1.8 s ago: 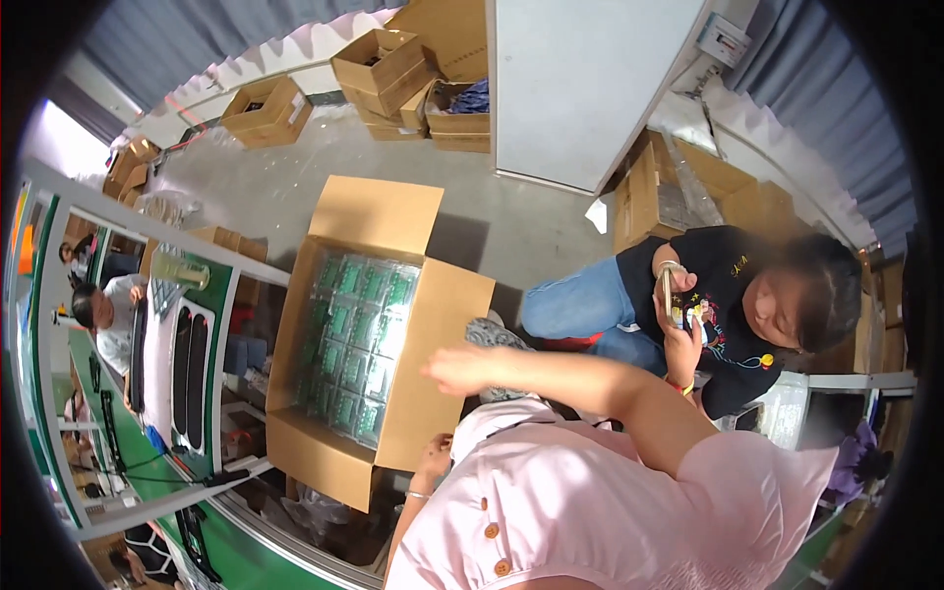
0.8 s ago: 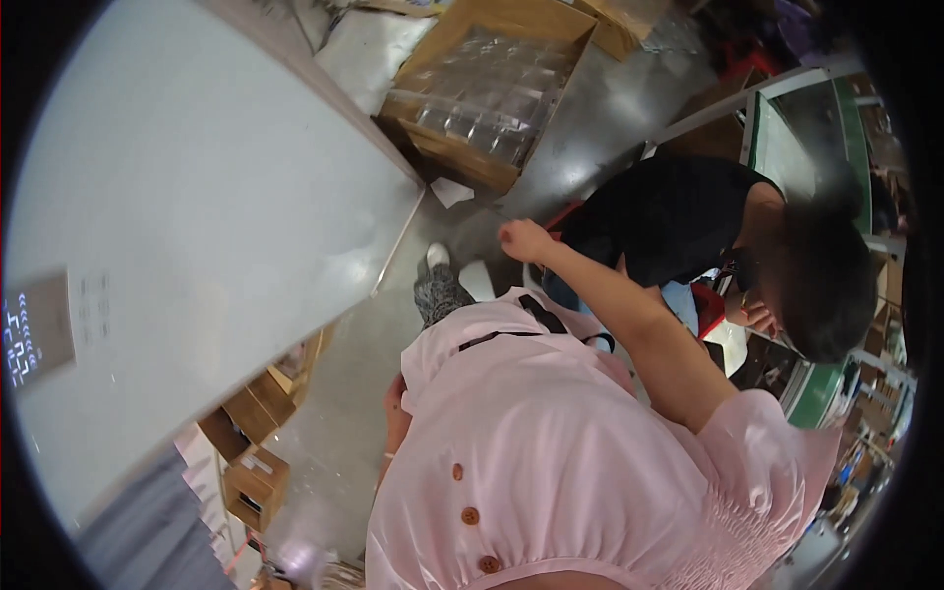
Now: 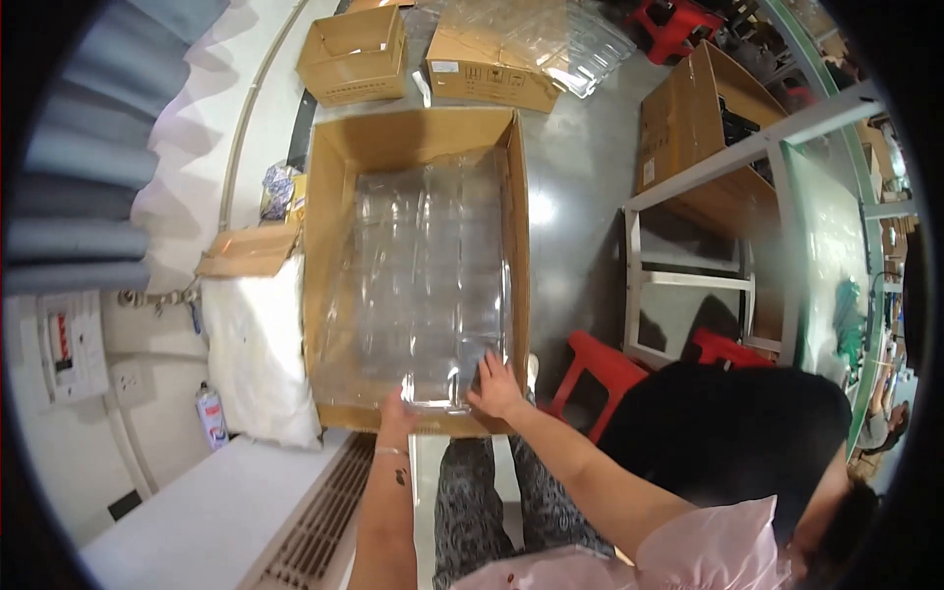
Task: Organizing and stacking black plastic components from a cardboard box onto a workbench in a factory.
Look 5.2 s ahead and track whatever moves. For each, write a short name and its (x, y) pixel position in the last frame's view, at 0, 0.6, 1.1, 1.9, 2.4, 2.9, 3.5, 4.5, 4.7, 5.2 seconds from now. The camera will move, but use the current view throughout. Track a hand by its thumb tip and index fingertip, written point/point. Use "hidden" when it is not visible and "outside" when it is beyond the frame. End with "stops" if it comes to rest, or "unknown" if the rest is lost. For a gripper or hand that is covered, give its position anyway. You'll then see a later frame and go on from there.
large open cardboard box for clear trays: (417, 265) (439, 264) (446, 244) (428, 278) (404, 273) stops
stack of clear plastic trays: (420, 283) (430, 266) (434, 239) (440, 200) (437, 193) stops
bunch of clear plastic trays: (538, 32) (538, 32) (538, 32) (538, 32) (538, 32) (538, 32) (558, 6) (516, 6) outside (515, 9)
left hand: (414, 378)/(419, 382) (427, 385)/(411, 370) (422, 309)/(388, 278) (504, 257)/(491, 253) (494, 295)/(488, 289) (544, 134)/(539, 141) (546, 57)/(539, 56) (466, 32)/(463, 36) (480, 27)/(470, 29) (496, 51)/(488, 59)
right hand: (487, 387)/(502, 355) (521, 354)/(523, 333) (539, 209)/(530, 176) (513, 228)/(503, 210) (576, 230)/(571, 221) (638, 175)/(642, 185) (655, 89)/(660, 91) (586, 54)/(587, 56) (610, 55)/(610, 54) (611, 55)/(610, 57)

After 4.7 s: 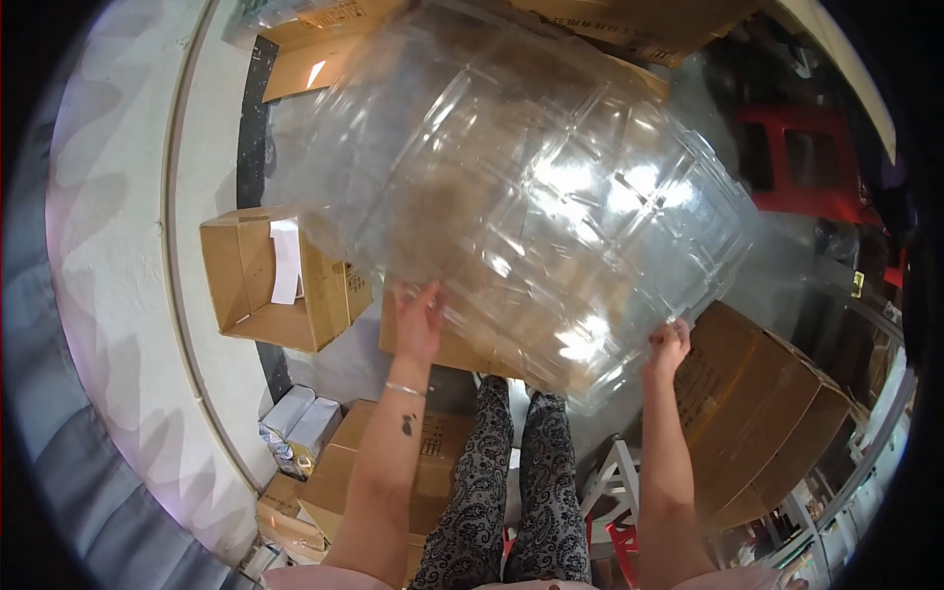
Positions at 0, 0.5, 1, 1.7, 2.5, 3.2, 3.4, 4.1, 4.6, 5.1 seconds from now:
bunch of clear plastic trays: (531, 199) (520, 196) (511, 190) (548, 405) outside (403, 553) (406, 540) (409, 521) (420, 507) (394, 516)
left hand: (436, 282)/(419, 272) (473, 286)/(461, 281) (392, 235)/(381, 228) (396, 430)/(404, 425) outside (424, 560)/(432, 554) (428, 551)/(429, 545) (437, 541)/(434, 536) (436, 526)/(435, 526) (445, 524)/(425, 530)
right hand: (666, 322)/(668, 314) (676, 281)/(674, 278) (692, 261)/(692, 256) (785, 392)/(777, 403) (420, 568)/(433, 544) (383, 491)/(393, 479) (397, 477)/(406, 461) (414, 443)/(423, 430) (414, 424)/(424, 397) (417, 451)/(382, 446)

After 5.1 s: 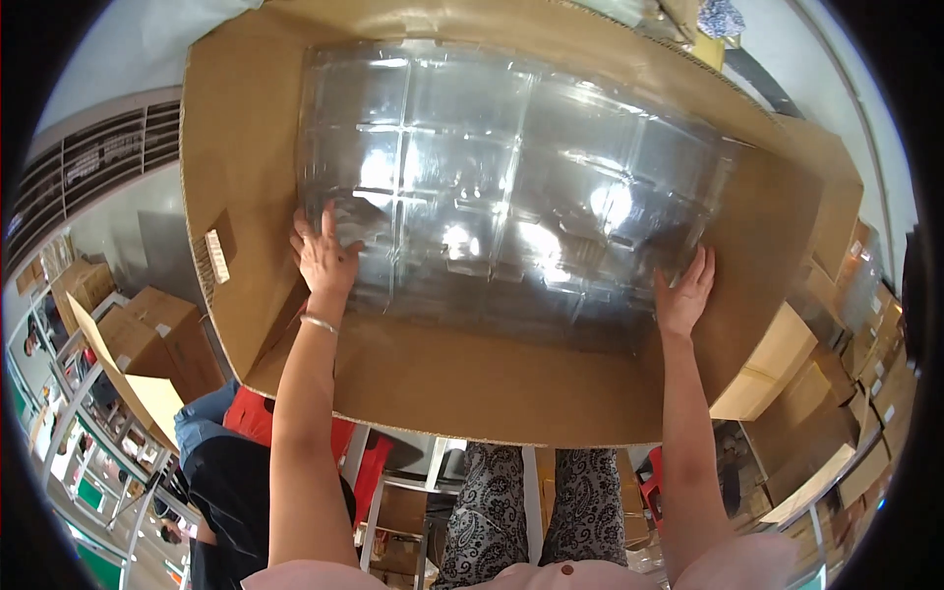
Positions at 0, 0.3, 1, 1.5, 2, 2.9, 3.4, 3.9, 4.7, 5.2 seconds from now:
bunch of clear plastic trays: (509, 184) (497, 191) (431, 287) (431, 287) (431, 287) hidden hidden hidden hidden hidden
cardboard box of black plastic components: hidden hidden hidden (559, 511) (559, 511) (563, 503) (569, 497) (568, 509) (549, 528) (549, 528)
white paper slip: hidden hidden hidden (579, 498) (579, 498) (579, 498) (579, 498) (582, 490) (571, 567) outside
left hand: (358, 240)/(324, 195) (415, 251)/(404, 175) (490, 368)/(459, 330) (564, 548)/(543, 534) (653, 515)/(651, 504) (657, 494)/(657, 490) (657, 515)/(670, 514) (634, 536)/(639, 530) (572, 567)/(568, 557) (555, 582)/(548, 574)
right hand: (657, 268)/(704, 245) (620, 280)/(665, 219) (610, 349)/(611, 318) (656, 333)/(642, 297) (560, 512)/(548, 498) (544, 515)/(544, 505) (566, 511)/(563, 506) (572, 481)/(566, 482) (581, 565)/(577, 569) outside

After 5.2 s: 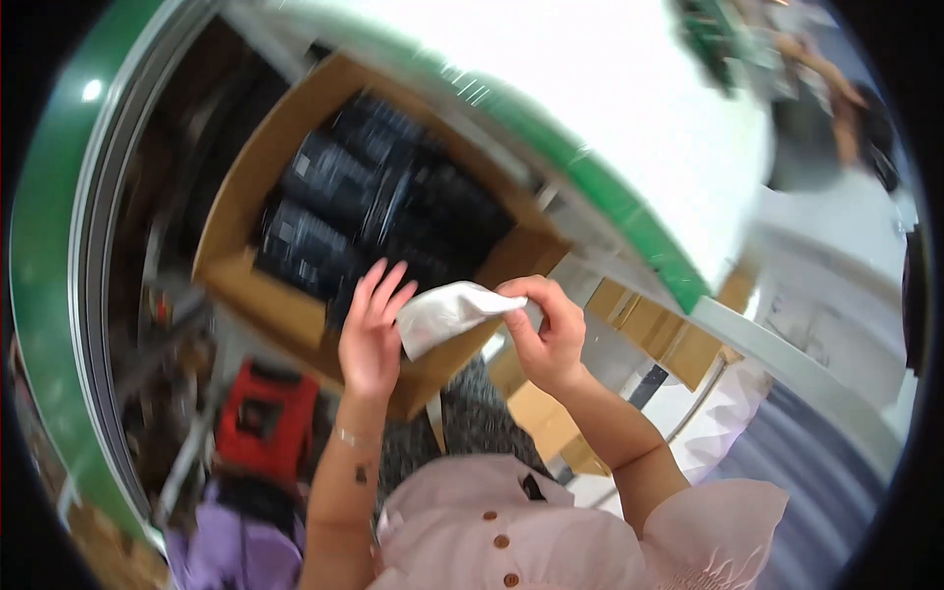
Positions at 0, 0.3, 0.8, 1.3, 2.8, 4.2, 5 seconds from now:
white paper slip: (450, 313) (750, 38) hidden hidden hidden hidden hidden
stack of black plastic components: (413, 251) (413, 251) (413, 251) (413, 251) (407, 283) (414, 271) (419, 266)
left hand: (357, 290)/(381, 266) (385, 325)/(390, 311) (366, 333)/(373, 325) (384, 302)/(384, 297) (377, 293)/(397, 290) (413, 269)/(410, 270) (419, 268)/(417, 263)
right hand: (499, 300)/(495, 289) (745, 69)/(741, 67) (619, 155)/(619, 148) (393, 230)/(410, 220) (419, 292)/(426, 258) (421, 286)/(418, 250) (422, 275)/(412, 247)

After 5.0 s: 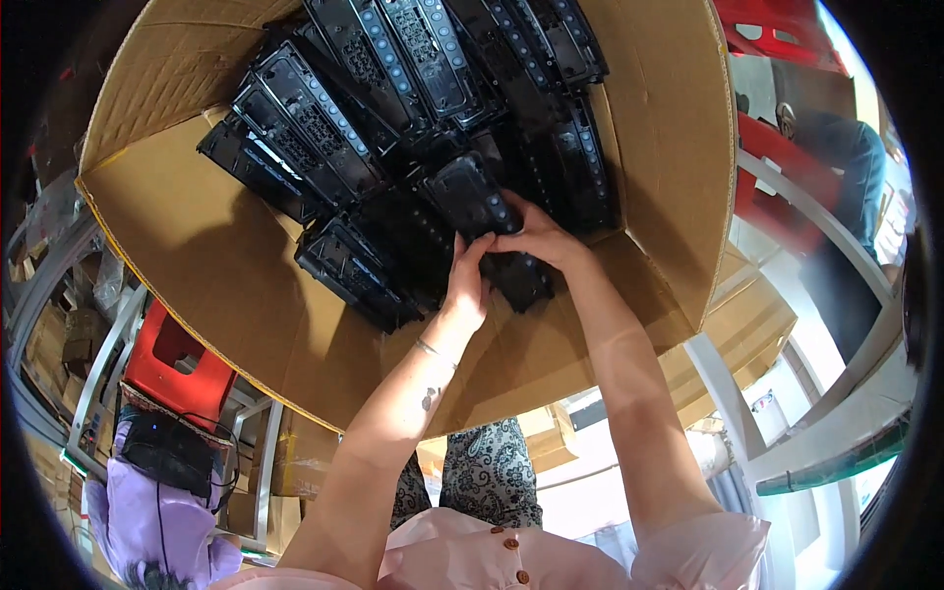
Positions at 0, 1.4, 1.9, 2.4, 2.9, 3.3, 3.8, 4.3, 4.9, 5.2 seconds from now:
stack of black plastic components: (487, 229) (480, 228) (466, 239) (565, 399) hidden hidden hidden hidden hidden hidden
left hand: (487, 234)/(479, 216) (475, 205)/(451, 192) (459, 215)/(450, 202) unknown
right hand: (486, 247)/(483, 190) (474, 246)/(489, 174) (461, 258)/(474, 196) unknown

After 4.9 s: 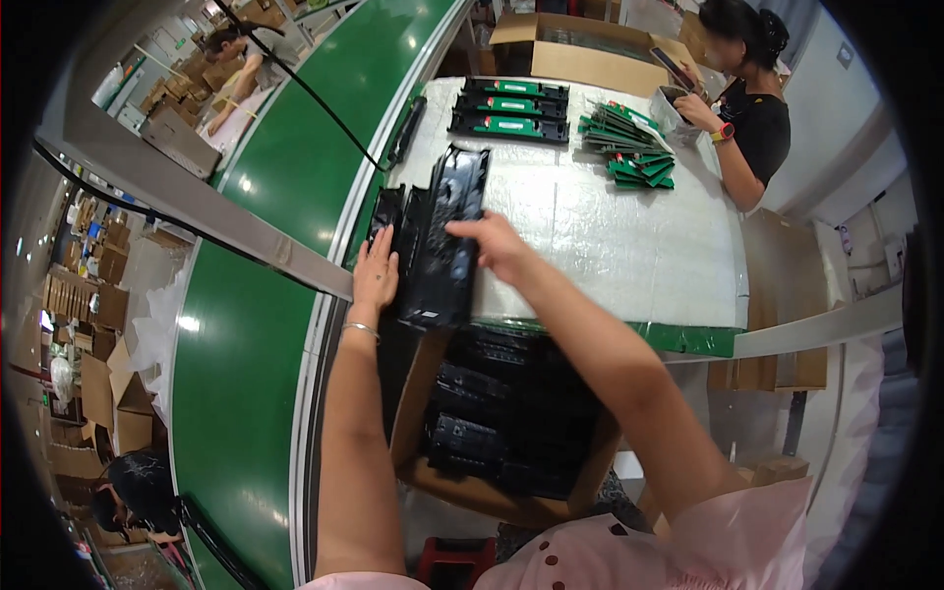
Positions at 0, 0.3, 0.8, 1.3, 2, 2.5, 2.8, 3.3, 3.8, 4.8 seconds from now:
stack of black plastic components: (445, 236) (496, 239) (476, 247) (487, 234) (490, 258) (490, 258) (490, 258) (490, 258) hidden hidden
left hand: (394, 253)/(388, 224) (398, 251)/(394, 220) (411, 254)/(397, 221) (495, 284)/(463, 219) (389, 273)/(364, 234) (378, 277)/(358, 243) (383, 283)/(363, 246) (581, 405)/(574, 403) (583, 423)/(574, 426) (548, 475)/(536, 479)
right hand: (452, 230)/(457, 219) (491, 231)/(499, 225) (477, 238)/(513, 218) (489, 234)/(507, 217) (518, 317)/(515, 306) (501, 377)/(497, 368) (502, 395)/(499, 385) (523, 378)/(522, 372) (577, 440)/(577, 435) (549, 443)/(548, 420)

